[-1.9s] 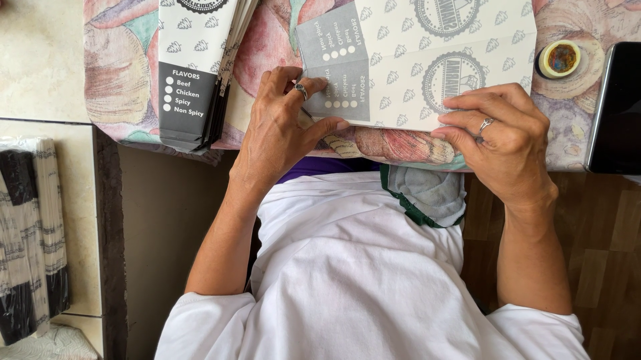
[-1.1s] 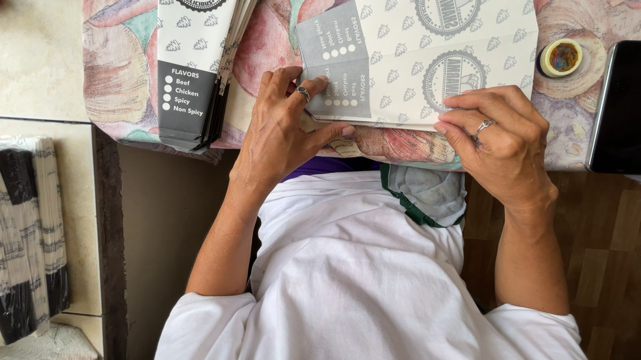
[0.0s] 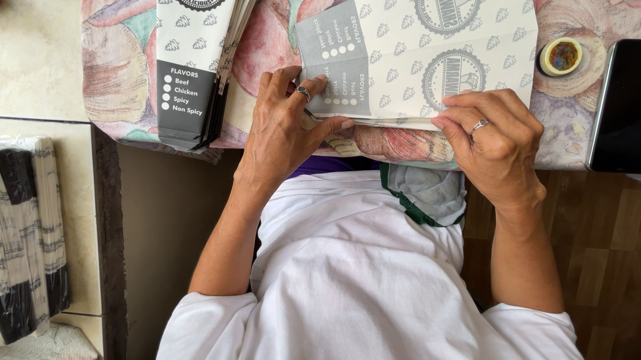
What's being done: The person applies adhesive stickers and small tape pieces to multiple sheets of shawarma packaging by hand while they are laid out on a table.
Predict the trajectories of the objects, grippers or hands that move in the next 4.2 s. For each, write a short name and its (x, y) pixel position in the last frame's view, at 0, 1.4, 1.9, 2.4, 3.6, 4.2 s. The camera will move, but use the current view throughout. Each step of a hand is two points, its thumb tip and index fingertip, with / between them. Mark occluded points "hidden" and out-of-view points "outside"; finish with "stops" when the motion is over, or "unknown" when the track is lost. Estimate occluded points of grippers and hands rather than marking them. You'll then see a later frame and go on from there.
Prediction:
left hand: (349, 122)/(323, 79) (345, 112)/(341, 104) (345, 109)/(337, 105) (321, 112)/(316, 114) (317, 101)/(309, 110) (311, 97)/(321, 99)
right hand: (434, 108)/(448, 111) (433, 111)/(445, 116) (372, 117)/(379, 111) (372, 116)/(377, 120) (371, 109)/(381, 105) (374, 107)/(389, 105)

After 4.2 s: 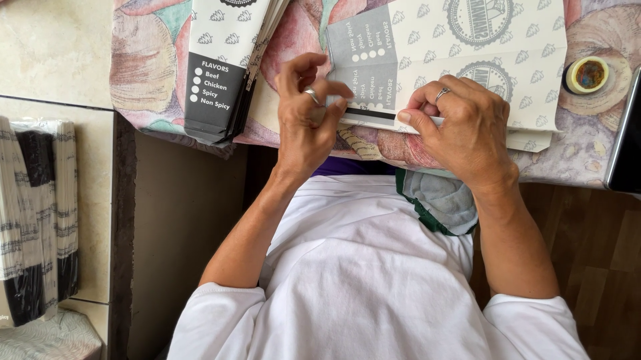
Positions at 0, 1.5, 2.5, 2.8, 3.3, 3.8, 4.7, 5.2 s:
printed shawarma wrapper sheet: (451, 62) (459, 58) (459, 60) stops
small round yellow container: (587, 75) (587, 75) (587, 75) (587, 75) (587, 75) (598, 73) (530, 139) (537, 136)
left hand: (342, 98)/(352, 100) (397, 181)/(438, 118) (398, 172)/(466, 121) (381, 122)/(466, 123) (373, 122)/(464, 122) (381, 125)/(463, 123) (371, 122)/(462, 121) (370, 123)/(460, 122)
right hand: (400, 112)/(417, 111) (467, 125)/(482, 122) (491, 127)/(503, 126) (487, 124)/(505, 126) (541, 131)/(552, 123) (574, 82)/(603, 77) (505, 143)/(526, 132) (513, 140)/(533, 129)

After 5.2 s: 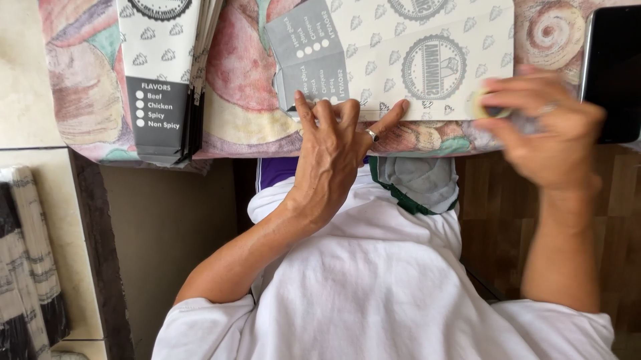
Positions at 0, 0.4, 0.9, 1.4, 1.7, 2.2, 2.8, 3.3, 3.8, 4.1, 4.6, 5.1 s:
small round yellow container: (493, 106) (427, 107) (371, 104) (478, 103) (345, 104) (318, 103) (285, 103) (262, 97) (241, 91) stops
left hand: (325, 120)/(411, 105) (334, 124)/(400, 105) (367, 144)/(344, 102) (362, 138)/(348, 101) (363, 133)/(353, 99) (398, 125)/(376, 101) (300, 102)/(286, 97) (255, 100)/(259, 94) (298, 108)/(305, 110) (294, 99)/(298, 113) (298, 106)/(281, 131) (301, 109)/(288, 134)
right hand: (469, 114)/(486, 100) (409, 124)/(418, 105) (358, 120)/(365, 88) (456, 119)/(477, 83) (343, 94)/(336, 64) (387, 121)/(393, 105) (394, 113)/(395, 109) (386, 126)/(395, 108) (391, 111)/(394, 105) (385, 109)/(397, 103) stops

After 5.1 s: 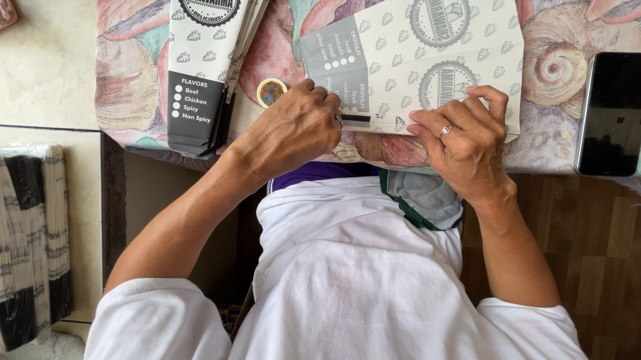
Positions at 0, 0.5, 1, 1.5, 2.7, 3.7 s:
printed shawarma wrapper sheet: (419, 62) (418, 62) (417, 55) (432, 14) (407, 49) (423, 74)
left hand: (323, 115)/(309, 136) (331, 113)/(314, 128) (372, 138)/(377, 119) (385, 142)/(375, 123) (396, 141)/(375, 99) (329, 91)/(339, 84)
right hand: (404, 117)/(415, 117) (405, 118)/(415, 115) (414, 110)/(420, 113) (444, 77)/(444, 90) outside/(447, 6) (409, 94)/(407, 104)

